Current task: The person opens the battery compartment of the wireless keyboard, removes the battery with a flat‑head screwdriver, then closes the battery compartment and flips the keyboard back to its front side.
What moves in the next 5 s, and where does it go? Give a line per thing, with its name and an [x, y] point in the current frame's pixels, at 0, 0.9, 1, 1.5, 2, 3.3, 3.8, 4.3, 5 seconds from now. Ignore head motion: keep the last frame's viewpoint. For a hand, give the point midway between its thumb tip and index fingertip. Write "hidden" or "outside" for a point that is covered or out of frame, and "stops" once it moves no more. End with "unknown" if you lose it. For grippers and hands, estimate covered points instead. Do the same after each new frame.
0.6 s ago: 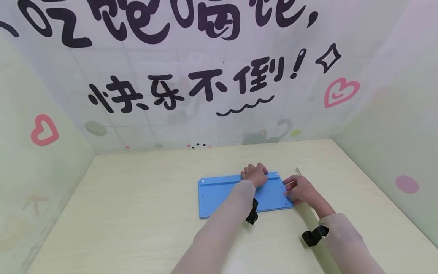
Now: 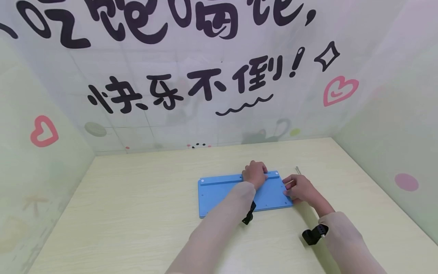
small blue battery cover: [270, 174] hidden hidden hidden [263, 173] [251, 167] [245, 167] stops
left hand: [270, 175] [271, 176] [272, 177] [271, 176] [266, 174] [249, 165] [243, 165] [240, 167] [240, 167]

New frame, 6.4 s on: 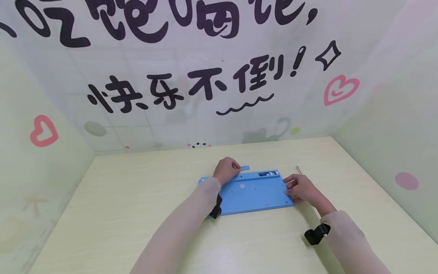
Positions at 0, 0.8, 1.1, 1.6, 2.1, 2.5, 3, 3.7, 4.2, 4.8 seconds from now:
orange-handled flat-head screwdriver: [299, 170] [299, 170] [299, 170] [299, 170] [299, 170] [299, 170] [307, 185] [308, 185] [307, 183] [303, 177]
right hand: [286, 189] [286, 189] [287, 189] [291, 183] [306, 175] [312, 178] [309, 186] [310, 188] [309, 186] [305, 177]

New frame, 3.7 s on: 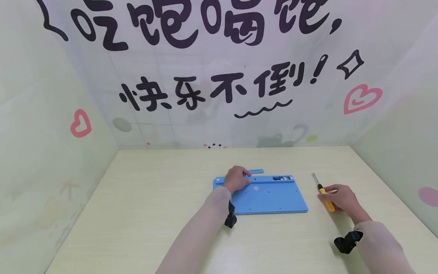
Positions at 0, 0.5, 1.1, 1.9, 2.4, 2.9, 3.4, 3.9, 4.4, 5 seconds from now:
orange-handled flat-head screwdriver: [323, 193] [322, 190] [319, 183] [315, 176] [313, 176] [311, 177] [308, 176] [306, 175] [304, 172] [301, 169]
right hand: [325, 196] [325, 193] [320, 184] [318, 179] [316, 177] [315, 178] [312, 178] [310, 177] [307, 173] [304, 169]

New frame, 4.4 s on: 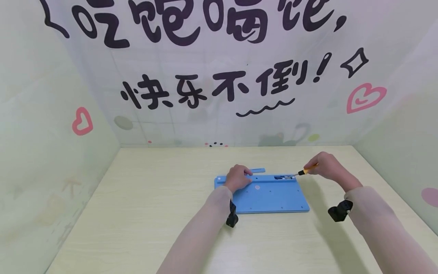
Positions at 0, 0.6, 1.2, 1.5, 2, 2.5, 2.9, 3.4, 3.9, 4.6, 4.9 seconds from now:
orange-handled flat-head screwdriver: [306, 171] [303, 168] [303, 169] [302, 168] [295, 169] [303, 169] [304, 170] [297, 169] [307, 176] [309, 183] [308, 185]
right hand: [309, 172] [306, 168] [306, 168] [304, 167] [303, 161] [305, 168] [307, 169] [300, 167] [310, 176] [312, 184] [311, 187]

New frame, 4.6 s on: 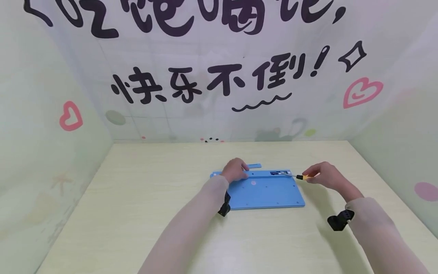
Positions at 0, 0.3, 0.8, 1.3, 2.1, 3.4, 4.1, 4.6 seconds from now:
orange-handled flat-head screwdriver: [305, 178] [304, 181] [303, 182] [308, 184] [315, 189] stops
left hand: [249, 174] [250, 174] [262, 174] [275, 174] [280, 172] [280, 176] [281, 174] [283, 173]
right hand: [307, 179] [307, 183] [306, 185] [311, 185] [319, 192] stops

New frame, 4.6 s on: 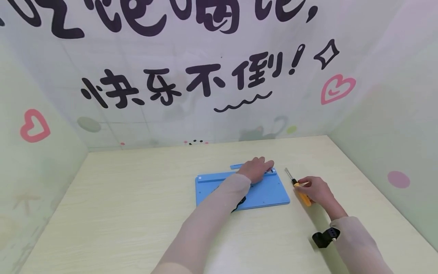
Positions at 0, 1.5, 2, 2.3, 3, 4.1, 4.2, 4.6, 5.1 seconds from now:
orange-handled flat-head screwdriver: [298, 187] [289, 173] stops
small black and white battery: [270, 170] [266, 170] [265, 168] [259, 167] [247, 165] [223, 164] stops
left hand: [268, 171] [267, 170] [268, 169] [262, 168] [249, 167] [225, 167] stops
right hand: [300, 188] [279, 186] stops

